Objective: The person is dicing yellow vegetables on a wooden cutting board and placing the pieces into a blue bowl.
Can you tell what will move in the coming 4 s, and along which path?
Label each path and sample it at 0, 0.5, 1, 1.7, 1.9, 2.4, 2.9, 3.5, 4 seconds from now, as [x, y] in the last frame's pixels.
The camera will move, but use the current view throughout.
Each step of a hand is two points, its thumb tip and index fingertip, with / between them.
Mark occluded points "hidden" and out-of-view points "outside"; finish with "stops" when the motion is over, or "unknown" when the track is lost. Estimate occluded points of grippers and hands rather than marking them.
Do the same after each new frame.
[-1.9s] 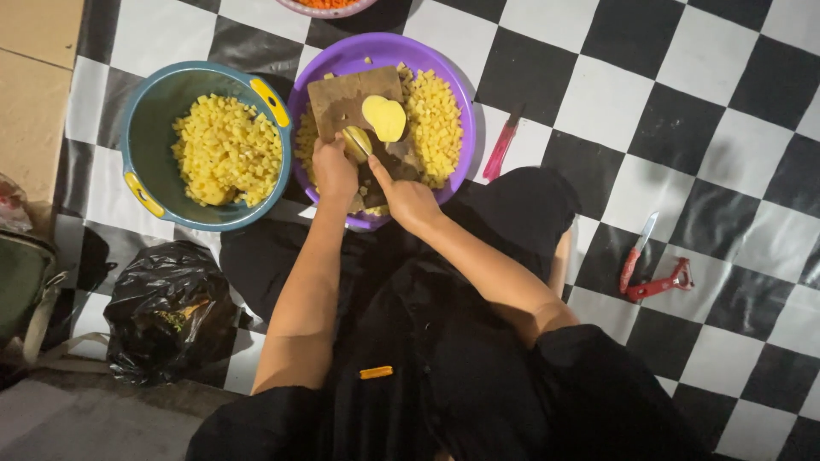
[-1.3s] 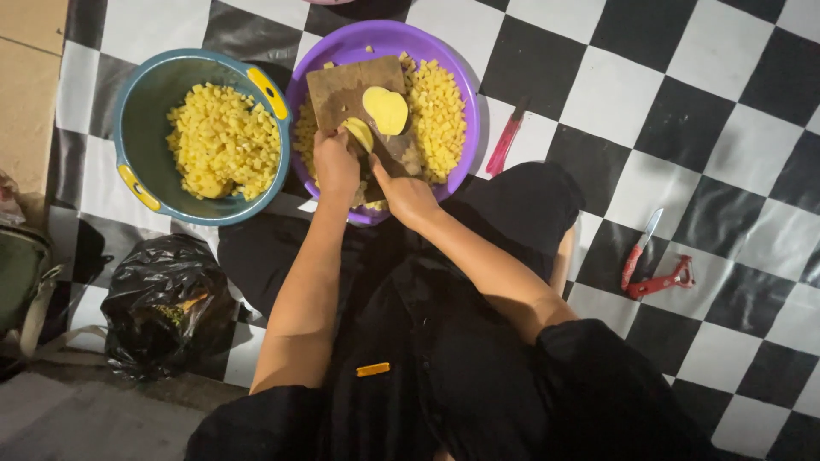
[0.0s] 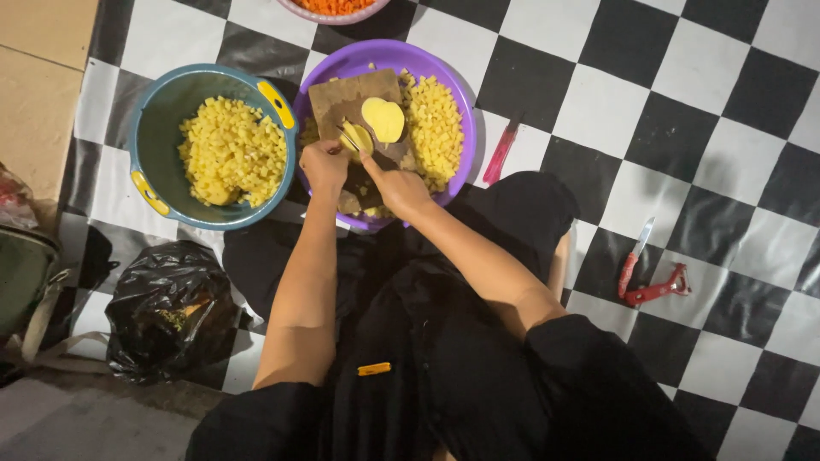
large steel kitchen knife: [365, 155] [367, 161] [369, 161] [364, 165] [370, 159] [390, 168] [419, 181] [413, 192] [392, 150]
left hand: [348, 151]/[339, 142] [344, 154]/[339, 148] [346, 153]/[340, 145] [344, 150]/[339, 144] [342, 150]/[338, 143] [338, 141]/[334, 142] [377, 134]/[327, 112] [356, 157]/[357, 128] [370, 152]/[334, 129]
right hand: [391, 185]/[367, 153] [395, 198]/[371, 163] [393, 192]/[377, 162] [385, 201]/[367, 169] [383, 182]/[366, 156] [392, 164]/[378, 142] [429, 190]/[419, 163] [418, 201]/[410, 171] [417, 174]/[391, 145]

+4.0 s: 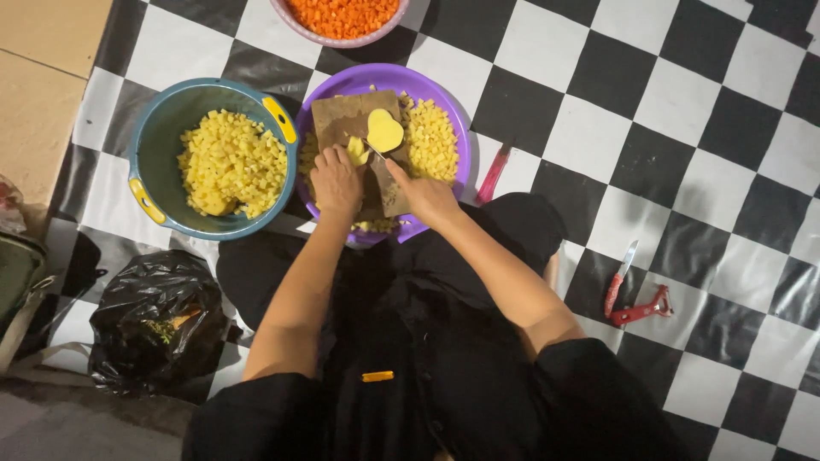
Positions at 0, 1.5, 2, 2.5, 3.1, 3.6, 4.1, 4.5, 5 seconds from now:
large steel kitchen knife: [391, 165] [390, 151] [390, 151] [386, 153] [384, 159] [388, 159] [373, 157] [385, 165] [372, 159]
left hand: [368, 169]/[334, 145] [356, 164]/[337, 150] [367, 167]/[339, 151] [356, 161]/[335, 152] [361, 159]/[336, 152] [362, 164]/[337, 152] [353, 161]/[333, 148] [358, 163]/[330, 145] [346, 161]/[334, 147]
right hand: [414, 189]/[391, 161] [407, 176]/[389, 153] [421, 176]/[392, 150] [423, 172]/[386, 153] [421, 178]/[385, 159] [423, 183]/[392, 162] [403, 179]/[372, 158] [421, 190]/[388, 166] [404, 182]/[369, 161]

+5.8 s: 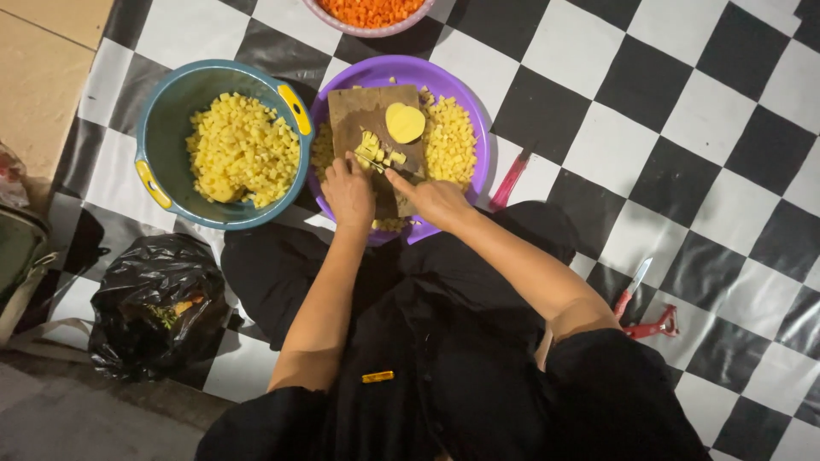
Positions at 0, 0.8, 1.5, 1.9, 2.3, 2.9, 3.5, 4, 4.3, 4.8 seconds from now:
large steel kitchen knife: [389, 170] [385, 174] [382, 171] [396, 179] [386, 174] [384, 182] [384, 187] [385, 192] [382, 187] [377, 189]
left hand: [373, 172]/[350, 155] [352, 170]/[347, 153] [353, 171]/[351, 167] [361, 171]/[354, 175] [352, 172]/[352, 174] [347, 178]/[351, 176] [350, 179]/[349, 180] stops
right hand: [425, 198]/[389, 171] [421, 201]/[388, 174] [412, 197]/[379, 171] [432, 207]/[395, 180] [413, 201]/[382, 175] [414, 207]/[382, 180] [411, 215]/[382, 187] [412, 223]/[386, 192] [407, 214]/[381, 184] [402, 219]/[377, 189]

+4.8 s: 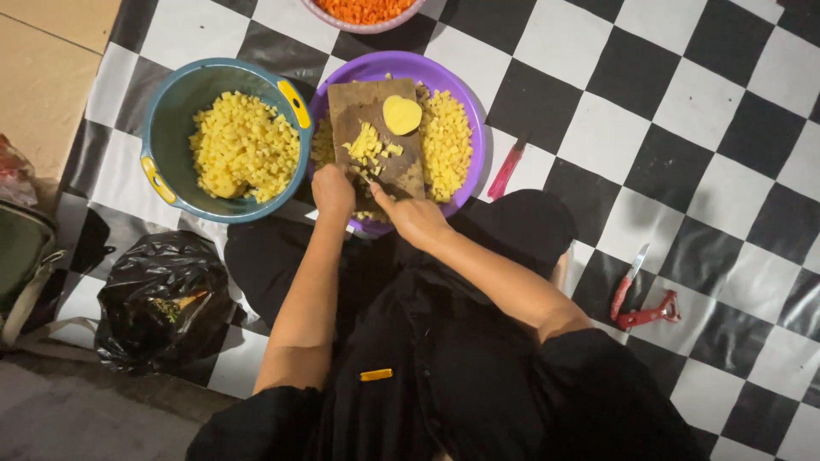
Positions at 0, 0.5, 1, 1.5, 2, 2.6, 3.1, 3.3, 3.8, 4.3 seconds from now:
large steel kitchen knife: [375, 184] [376, 188] [376, 187] [416, 201] [435, 200] [416, 176] [436, 178] [448, 175] [434, 179] [429, 166]
yellow potato piece: [365, 146] [365, 144] [365, 143] [359, 141] [342, 166] stops
stack of round yellow potato slices: [402, 114] [402, 114] [402, 114] [402, 114] [399, 115] [335, 120] [391, 125] [394, 130] stops
left hand: [346, 175]/[345, 182] [342, 177]/[343, 179] [339, 178]/[340, 175] [359, 163]/[354, 135] [409, 131]/[378, 92] [348, 117]/[335, 104] [412, 137]/[373, 101] [395, 159]/[391, 96] [393, 155]/[384, 98] [407, 151]/[377, 125]
right hand: [401, 214]/[376, 184] [397, 216]/[373, 188] [400, 213]/[376, 187] [432, 224]/[439, 215] [435, 219]/[447, 215] [422, 200]/[423, 189] [430, 195]/[439, 187] [441, 185]/[452, 179] [434, 200]/[439, 188] [433, 190]/[436, 177]

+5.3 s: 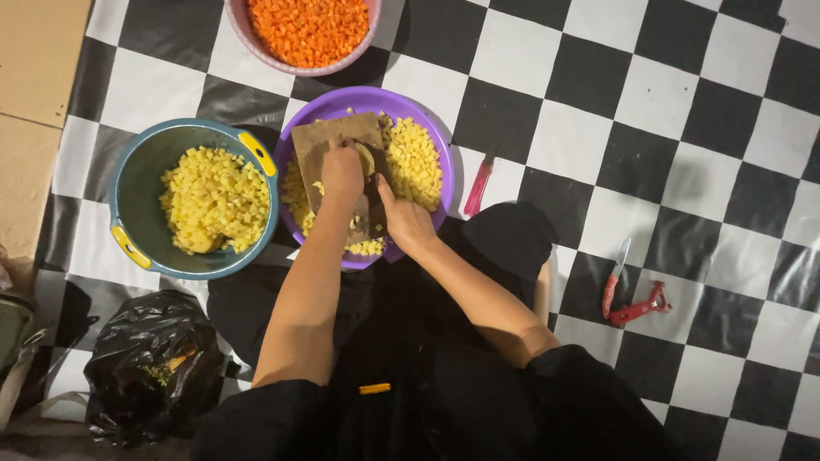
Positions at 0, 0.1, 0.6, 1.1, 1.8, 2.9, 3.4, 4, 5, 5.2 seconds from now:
large steel kitchen knife: [379, 178] [379, 175] [376, 173] [372, 166] [371, 177] [370, 179] [367, 181] [370, 183] [366, 185] [373, 194]
left hand: [356, 174]/[344, 145] [349, 168]/[346, 145] [345, 166]/[343, 151] [343, 161]/[342, 150] [352, 176]/[337, 142] [342, 172]/[341, 163] [342, 173]/[342, 164] [343, 162]/[338, 161] [338, 157]/[339, 167] [336, 155]/[338, 165]
right hand: [398, 211]/[382, 176] [398, 207]/[381, 173] [395, 207]/[381, 177] [386, 194]/[377, 168] [392, 213]/[376, 180] [379, 201]/[369, 168] [383, 220]/[371, 185] [383, 212]/[378, 178] [372, 215]/[365, 181] [378, 203]/[368, 181]

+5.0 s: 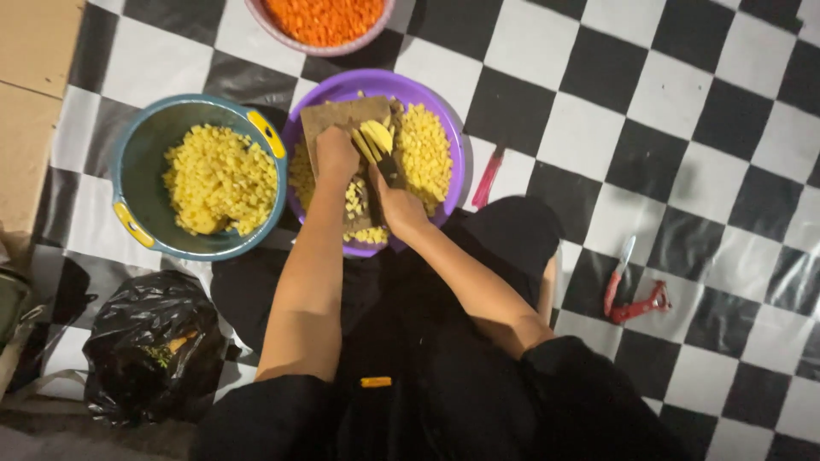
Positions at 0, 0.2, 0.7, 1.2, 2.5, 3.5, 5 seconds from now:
large steel kitchen knife: [377, 168] [383, 178] [408, 180] [434, 195] [410, 128] [411, 174] [392, 137]
left hand: [347, 137]/[348, 147] [346, 136]/[347, 145] [348, 135]/[341, 136] [388, 128]/[351, 102] [389, 157]/[353, 125] [381, 146]/[353, 129] [380, 149]/[359, 132]
right hand: [381, 199]/[376, 164] [388, 187]/[378, 164] [413, 182]/[405, 156] [438, 198]/[436, 169] [438, 156]/[413, 127] [426, 202]/[415, 174] [417, 167]/[392, 137]

